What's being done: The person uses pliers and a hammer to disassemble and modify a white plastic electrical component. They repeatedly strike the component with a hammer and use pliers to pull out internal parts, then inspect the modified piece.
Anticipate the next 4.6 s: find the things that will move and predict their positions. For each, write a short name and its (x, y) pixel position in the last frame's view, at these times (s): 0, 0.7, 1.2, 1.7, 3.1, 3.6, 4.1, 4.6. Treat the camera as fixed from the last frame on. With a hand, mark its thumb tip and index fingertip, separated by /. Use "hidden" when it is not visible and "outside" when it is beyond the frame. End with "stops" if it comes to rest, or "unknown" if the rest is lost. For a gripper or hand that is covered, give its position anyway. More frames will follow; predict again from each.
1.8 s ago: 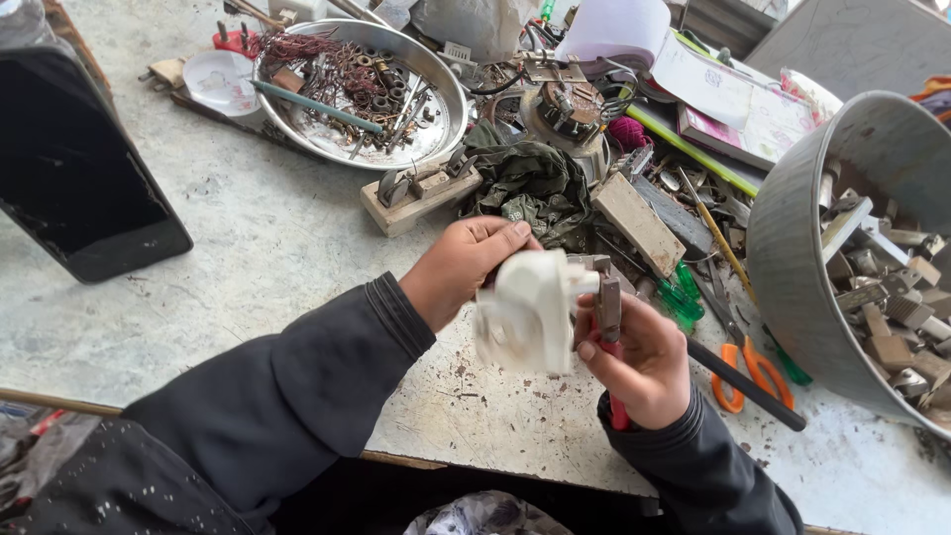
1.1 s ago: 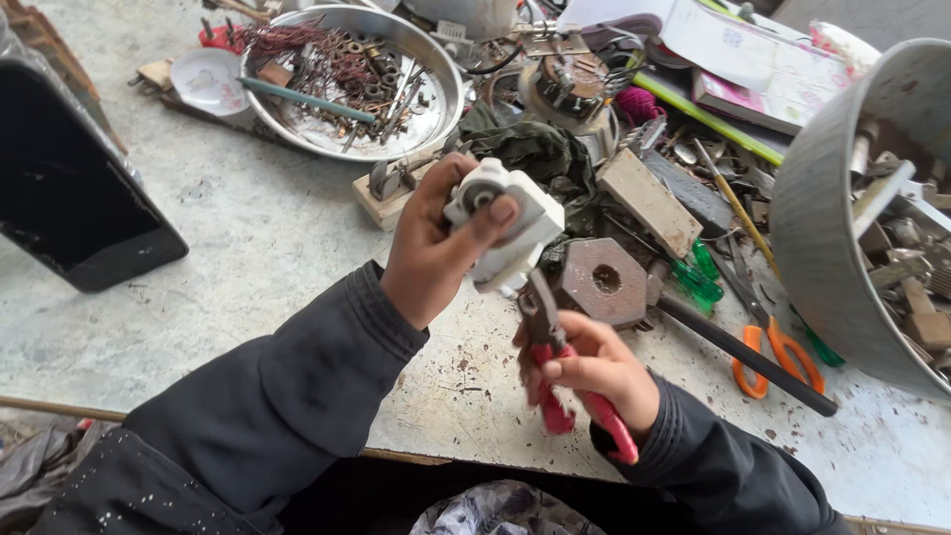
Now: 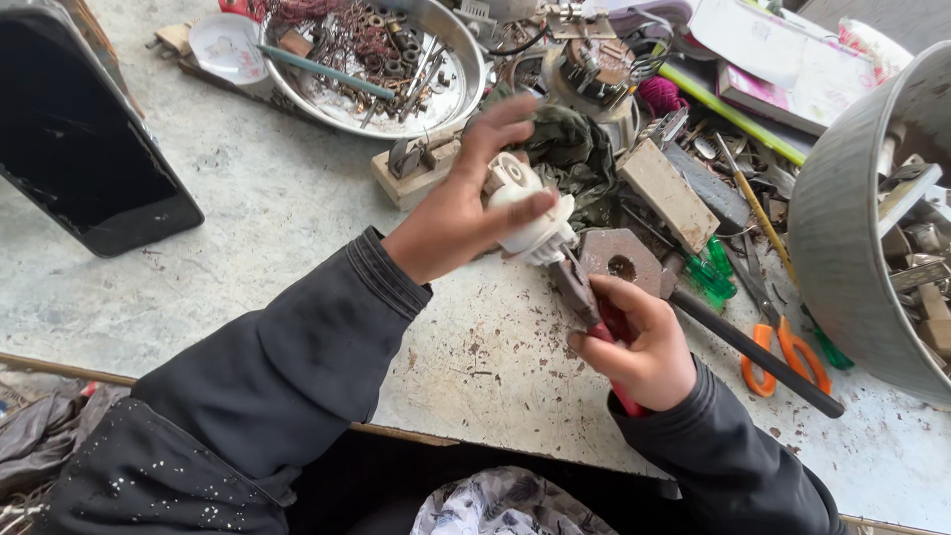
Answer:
white plastic gearbox-like component: (529, 213) (542, 209) (539, 197) (548, 217) (535, 263) (530, 266) (524, 194) (567, 239)
red-handled pliers: (599, 327) (618, 313) (600, 306) (620, 339) (610, 302) (611, 289) (660, 242) (677, 238)
left hand: (544, 210)/(531, 104) (497, 193)/(549, 142) (527, 182)/(517, 190) (545, 317)/(565, 146) (557, 230)/(564, 250) (554, 220)/(557, 255) (551, 213)/(516, 166) (584, 303)/(567, 198)
right hand: (574, 338)/(574, 285) (595, 328)/(590, 282) (592, 318)/(610, 269) (601, 357)/(580, 305) (597, 309)/(617, 268) (602, 300)/(619, 260) (655, 236)/(680, 193) (611, 273)/(619, 260)

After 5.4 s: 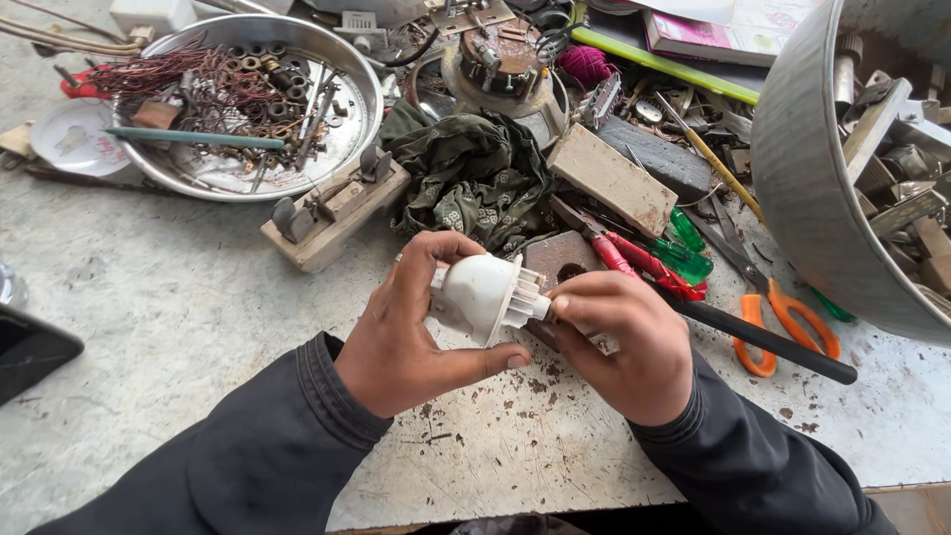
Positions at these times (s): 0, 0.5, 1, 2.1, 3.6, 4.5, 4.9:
left hand: (518, 365)/(474, 254) (522, 361)/(474, 251) (515, 352)/(473, 251) (515, 352)/(475, 250) (520, 349)/(490, 247) (519, 382)/(502, 244) (516, 363)/(516, 262)
right hand: (553, 333)/(565, 296) (551, 325)/(562, 298) (544, 333)/(554, 295) (713, 276)/(669, 242) (552, 329)/(562, 299) (552, 346)/(569, 318) (549, 346)/(561, 318)

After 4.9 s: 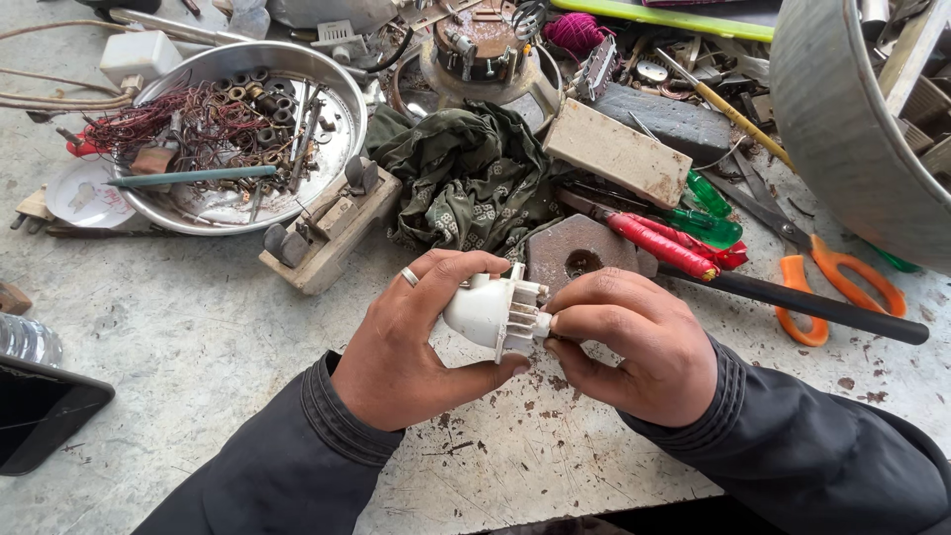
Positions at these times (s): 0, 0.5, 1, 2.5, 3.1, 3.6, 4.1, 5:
white plastic gearbox-like component: (495, 314) (495, 313) (480, 290) (486, 317) (491, 335) (492, 325) stops
left hand: (521, 372)/(504, 265) (499, 368)/(498, 267) (506, 346)/(481, 243) (504, 367)/(505, 274) (527, 411)/(497, 294) (529, 397)/(487, 284) (524, 384)/(487, 274) (522, 386)/(485, 280)
right hand: (555, 349)/(558, 319) (551, 358)/(568, 327) (551, 341)/(553, 295) (550, 360)/(552, 324) (554, 353)/(570, 325) (553, 327)/(561, 303) (549, 324)/(550, 299) (556, 341)/(553, 300)

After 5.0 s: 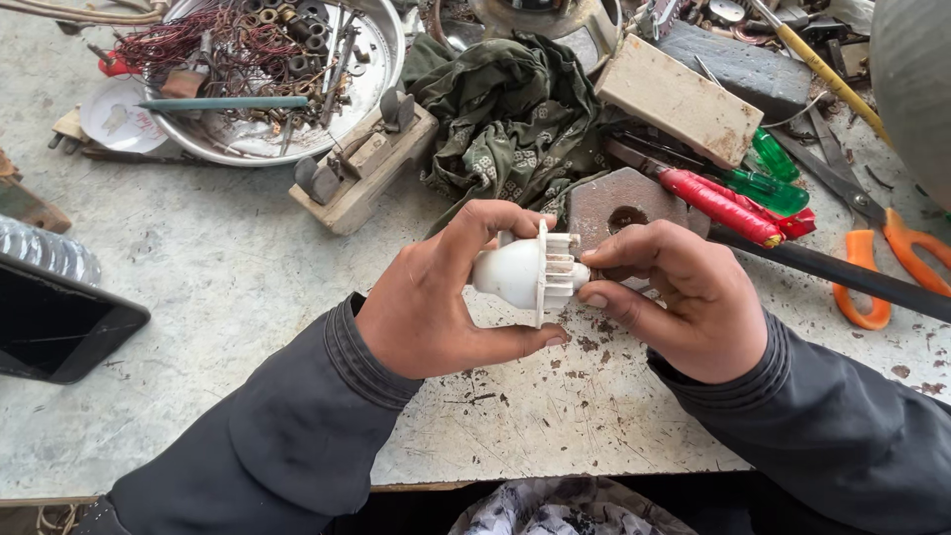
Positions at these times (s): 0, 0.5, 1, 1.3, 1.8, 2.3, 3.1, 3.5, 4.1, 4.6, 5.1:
white plastic gearbox-like component: (529, 273) (529, 281) (531, 288) (530, 293) (557, 231) (531, 262) (565, 248) (557, 227) (580, 200) (593, 212) (594, 225)
red-handled pliers: (698, 192) (698, 192) (698, 192) (698, 192) (698, 192) (698, 192) (698, 192) (701, 187) (774, 119) (811, 124) (811, 124)
black-handled hammer: (820, 266) (820, 266) (820, 266) (820, 266) (820, 266) (820, 266) (820, 266) (820, 266) (820, 266) (819, 261) (888, 252)
left hand: (556, 343)/(527, 229) (536, 350)/(547, 240) (513, 328)/(543, 233) (505, 298)/(543, 235) (525, 259)/(528, 192) (537, 279)/(544, 231) (534, 285)/(558, 234) (522, 251)/(524, 204) (556, 207)/(544, 166) (576, 214)/(562, 170) (572, 239)/(574, 197)
right hand: (594, 301)/(595, 258) (588, 332)/(604, 274) (600, 317)/(611, 267) (592, 324)/(599, 260) (624, 248)/(626, 182) (612, 273)/(589, 201) (600, 299)/(587, 228) (707, 210)/(696, 160) (780, 108)/(758, 80) (757, 259)/(770, 220) (846, 285)/(891, 226)

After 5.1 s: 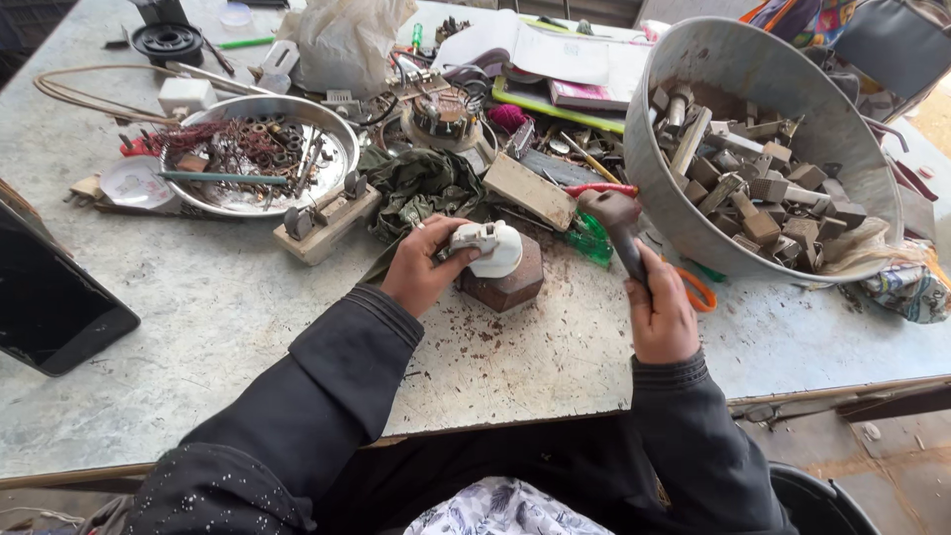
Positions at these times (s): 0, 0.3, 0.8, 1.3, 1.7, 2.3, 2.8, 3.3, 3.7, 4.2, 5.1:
white plastic gearbox-like component: (489, 247) (489, 244) (489, 247) (491, 252) (492, 250) (474, 231) (477, 235) (486, 237) (480, 236) (465, 247) (468, 251)
black-handled hammer: (629, 250) (676, 227) (732, 196) (607, 266) (617, 279) (630, 288) stops
left hand: (476, 255)/(477, 229) (477, 252)/(476, 228) (479, 258)/(479, 222) (472, 266)/(481, 233) (470, 263)/(478, 241) (453, 237)/(452, 206) (457, 244)/(450, 184) (488, 274)/(475, 200) (470, 239)/(473, 201) (455, 226)/(468, 217) (454, 231)/(471, 221)
right hand: (624, 279)/(634, 243) (676, 289)/(684, 247) (680, 283)/(694, 256) (613, 294)/(612, 247) (612, 294)/(603, 259) (461, 279)/(470, 183) (496, 272)/(505, 185) (488, 273)/(495, 192) (475, 274)/(479, 205) (486, 249)/(471, 220) (490, 245)/(466, 220)

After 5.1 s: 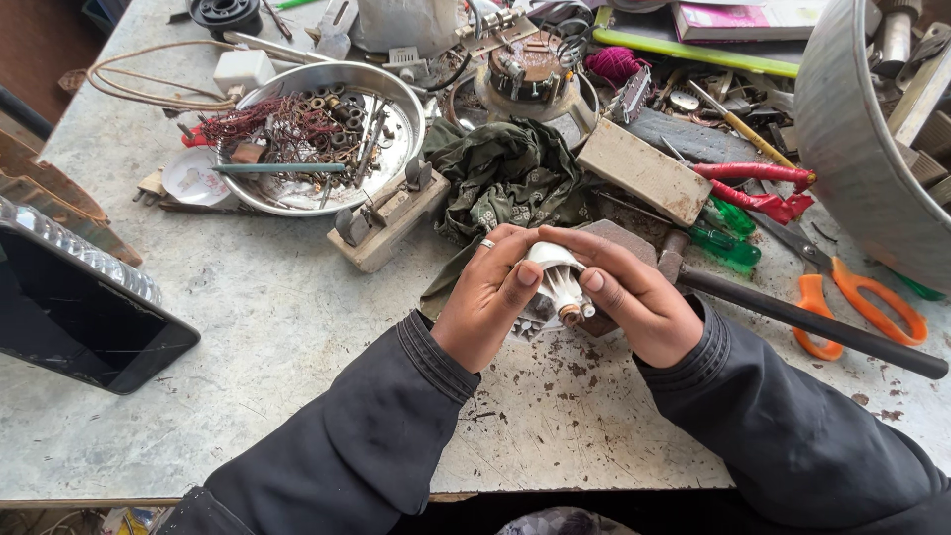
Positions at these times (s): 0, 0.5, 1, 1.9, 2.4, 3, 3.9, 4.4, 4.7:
white plastic gearbox-like component: (554, 282) (558, 299) (557, 292) (557, 264) (549, 274) (540, 255) (549, 250) (539, 248) (537, 252)
left hand: (533, 271)/(558, 237) (529, 262)/(563, 247) (544, 280)/(565, 241) (586, 317)/(534, 231) (566, 323)/(543, 193) (564, 301)/(541, 209) (564, 297)/(550, 196) (549, 292)/(544, 194) (543, 293)/(548, 194)
right hand: (586, 273)/(551, 234) (596, 266)/(555, 237) (590, 273)/(553, 234) (584, 293)/(577, 208) (571, 312)/(570, 201) (579, 292)/(581, 197) (581, 282)/(573, 215) (596, 275)/(579, 212) (622, 247)/(602, 194)

